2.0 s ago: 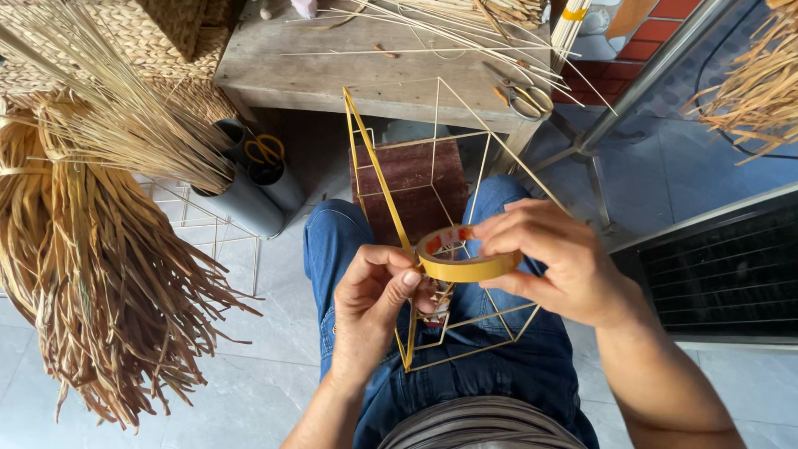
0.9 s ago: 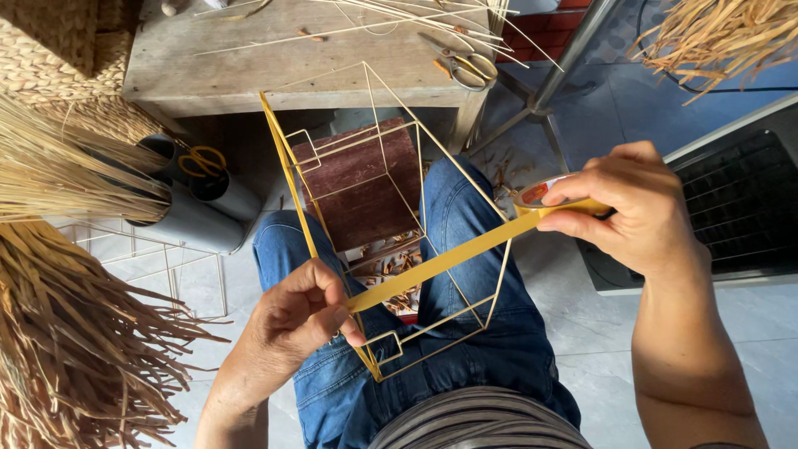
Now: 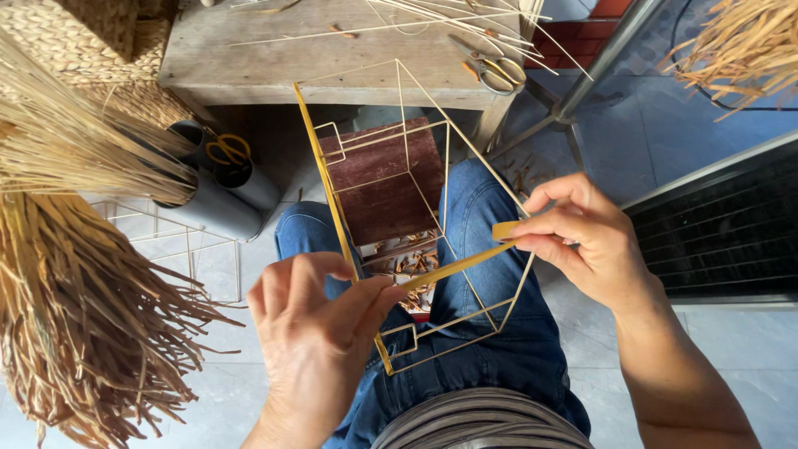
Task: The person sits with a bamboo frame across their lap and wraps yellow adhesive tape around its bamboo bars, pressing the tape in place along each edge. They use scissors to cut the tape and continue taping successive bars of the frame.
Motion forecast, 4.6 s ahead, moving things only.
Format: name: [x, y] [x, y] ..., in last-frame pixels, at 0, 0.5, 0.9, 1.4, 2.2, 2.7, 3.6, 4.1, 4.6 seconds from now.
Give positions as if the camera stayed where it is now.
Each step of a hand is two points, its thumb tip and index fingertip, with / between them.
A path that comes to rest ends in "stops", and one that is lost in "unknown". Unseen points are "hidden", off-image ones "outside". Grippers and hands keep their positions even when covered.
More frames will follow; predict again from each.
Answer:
box-shaped bamboo frame: [411, 218] [413, 205] [406, 208] [417, 199] [417, 226] [401, 231] [385, 232] [405, 228] [410, 232]
roll of yellow tape: [524, 229] [514, 214] [503, 233] [522, 224] [381, 262] [371, 263] [391, 269] [638, 201] [605, 204]
left hand: [398, 294]/[383, 281] [508, 242]/[503, 224] [461, 250]/[441, 251] [528, 240]/[524, 222] [338, 276]/[357, 312] [324, 281]/[329, 283] [323, 297]/[330, 298] [325, 327]/[327, 327] [321, 336]/[319, 326]
right hand: [519, 241]/[520, 229] [526, 220]/[528, 209] [523, 227]/[520, 201] [518, 252]/[545, 214] [389, 279]/[362, 252] [377, 289]/[385, 260] [405, 292]/[388, 254] [637, 248]/[630, 200] [584, 229]/[601, 206]

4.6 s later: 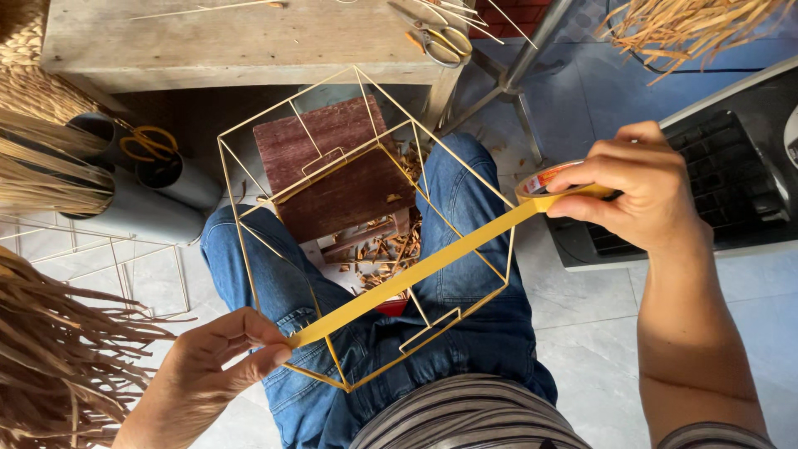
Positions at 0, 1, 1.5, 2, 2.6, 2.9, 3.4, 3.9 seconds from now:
box-shaped bamboo frame: [368, 231] [364, 229] [367, 228] [372, 225] [371, 229] [369, 232] [343, 251] [351, 212]
roll of yellow tape: [564, 185] [502, 206] [499, 205] [497, 216] [524, 207] [521, 226] [403, 312] [229, 229]
left hand: [281, 358]/[278, 347] [312, 324]/[304, 302] [423, 276]/[408, 279] [350, 325]/[347, 300] [498, 222]/[503, 210] [512, 243]/[488, 248] [378, 353]/[343, 342] [179, 224]/[177, 223]
right hand: [546, 212]/[561, 187] [501, 221]/[501, 207] [500, 219]/[499, 207] [494, 230]/[493, 215] [510, 221]/[508, 186] [506, 236]/[512, 225] [426, 292]/[424, 254] [266, 242]/[277, 220]

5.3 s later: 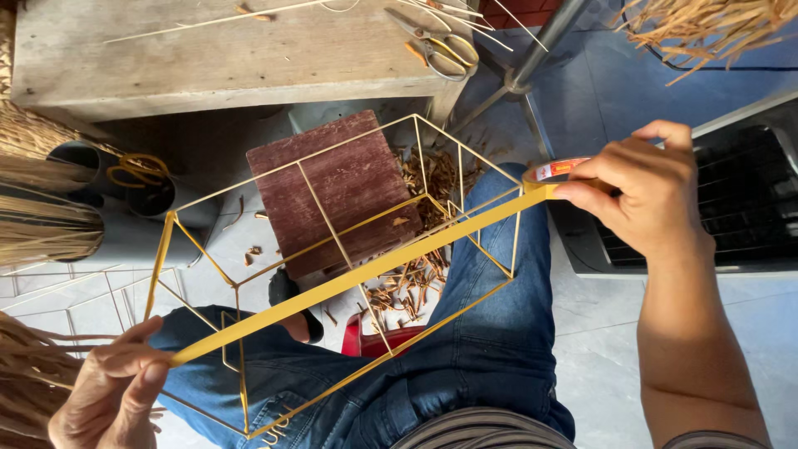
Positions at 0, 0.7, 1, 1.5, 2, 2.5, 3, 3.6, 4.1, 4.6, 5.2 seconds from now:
box-shaped bamboo frame: [339, 272] [342, 271] [344, 270] [337, 269] [336, 265] [340, 267] [342, 268] [355, 291] [385, 398] [418, 351] [391, 352]
roll of yellow tape: [564, 176] [547, 179] [519, 183] [535, 181] [535, 181] [535, 181] [552, 171] [569, 206] [606, 418] [452, 430] outside
left hand: [158, 360]/[168, 365] [155, 364]/[163, 368] [165, 364]/[165, 351] [205, 337]/[205, 334] [351, 264]/[336, 270] [224, 327]/[218, 312] [397, 241]/[416, 199] [515, 235]/[522, 215] outside [362, 412]/[376, 402] outside/[343, 448]
right hand: [553, 186]/[580, 179] [525, 187]/[551, 183] [519, 184]/[525, 176] [421, 239]/[415, 228] [371, 260]/[371, 249] [404, 245]/[405, 233] [541, 194]/[580, 145] [556, 200]/[556, 191] [558, 343]/[560, 315] [457, 343]/[456, 330] outside

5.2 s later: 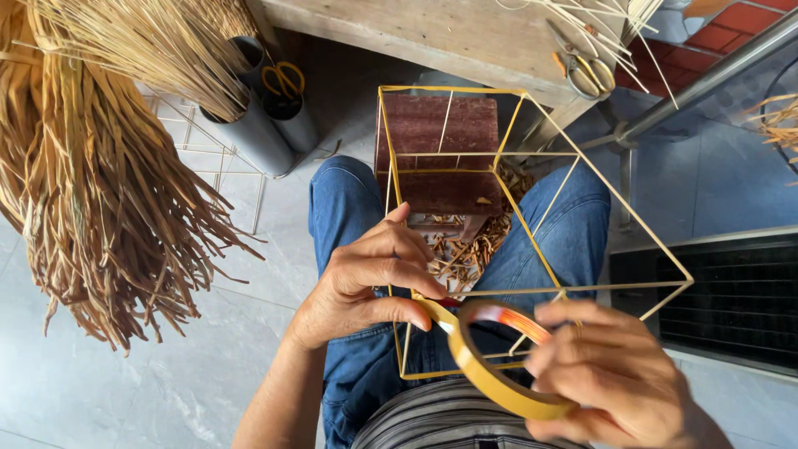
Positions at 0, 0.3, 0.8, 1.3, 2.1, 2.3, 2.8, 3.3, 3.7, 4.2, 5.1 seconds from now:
box-shaped bamboo frame: [505, 237] [490, 235] [500, 232] [492, 237] [489, 241] [494, 240] [495, 234] [504, 233] [510, 235] [482, 235] [516, 181]
roll of yellow tape: [514, 362] [685, 356] [728, 355] [775, 355] [728, 300] [713, 291] [712, 289] [712, 289] [682, 282] [653, 310] [444, 185]
left hand: [424, 333]/[433, 297] [390, 316]/[388, 297] [390, 334]/[398, 302] [386, 318]/[378, 306] [372, 308]/[367, 300] [379, 309]/[379, 293] [426, 308]/[426, 304] [496, 302]/[473, 305] [565, 306]/[579, 279] [618, 326]/[600, 313] [389, 186]/[384, 177]
right hand: [536, 422]/[548, 374] outside/[711, 389] unknown

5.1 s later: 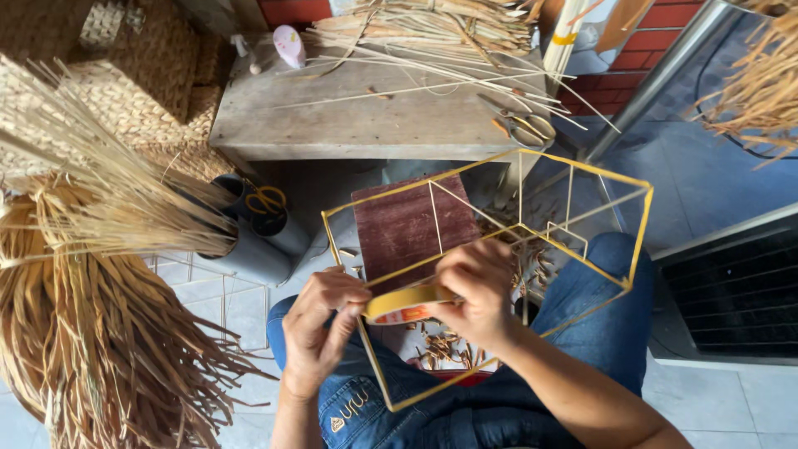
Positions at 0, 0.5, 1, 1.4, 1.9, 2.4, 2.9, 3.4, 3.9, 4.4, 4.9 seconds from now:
box-shaped bamboo frame: [480, 268] [449, 260] [435, 252] [436, 263] [433, 269] [443, 259] [439, 256] [447, 261] [453, 259] [437, 270] [451, 247]
roll of yellow tape: [409, 303] [344, 315] [496, 274] [666, 214] [621, 203] [582, 206] [577, 215] [577, 215] [577, 215] [609, 225] [604, 207]
left hand: [366, 304]/[360, 297] [318, 320]/[320, 308] [319, 318]/[318, 311] [310, 323]/[310, 318] [301, 326]/[303, 327] [309, 322]/[313, 318] [324, 307]/[327, 307] [395, 282]/[394, 288] [451, 268]/[451, 247] [569, 236]/[571, 232] [586, 231]/[576, 228]
right hand: [421, 299]/[444, 293] [364, 342]/[379, 319] [558, 334]/[539, 287] [673, 235]/[697, 224] [605, 216]/[626, 211] [593, 212]/[593, 205] [467, 263]/[457, 247] [404, 289]/[413, 282] [481, 281]/[469, 254] [599, 253]/[595, 243] [573, 146]/[570, 140]

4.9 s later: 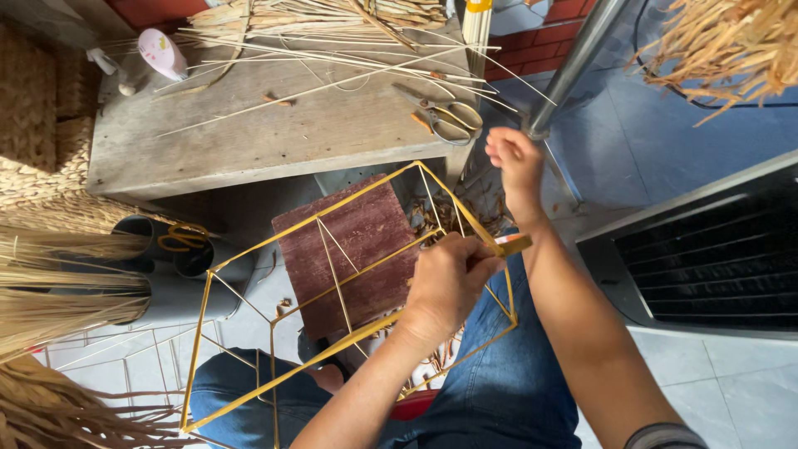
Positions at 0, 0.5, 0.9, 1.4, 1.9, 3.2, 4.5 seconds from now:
box-shaped bamboo frame: [349, 306] [348, 299] [349, 301] [348, 299] [354, 299] [346, 308] [332, 284]
roll of yellow tape: [509, 244] [499, 234] [504, 242] [474, 257] [535, 214] [566, 200] [150, 391]
metal scissors: [444, 115] [434, 107] [448, 127] [599, 241] [556, 340] [548, 305] [504, 186]
left hand: [500, 263]/[490, 258] [505, 248]/[486, 245] [498, 245]/[491, 234] [524, 254]/[481, 247] [526, 254]/[528, 238] [535, 242]/[542, 222] [223, 402]/[205, 386]
right hand: [496, 136]/[492, 128] [443, 126]/[440, 108] [452, 139]/[457, 123] [575, 268]/[586, 222] [540, 377]/[536, 321] [530, 326]/[543, 271] [476, 220]/[487, 172]

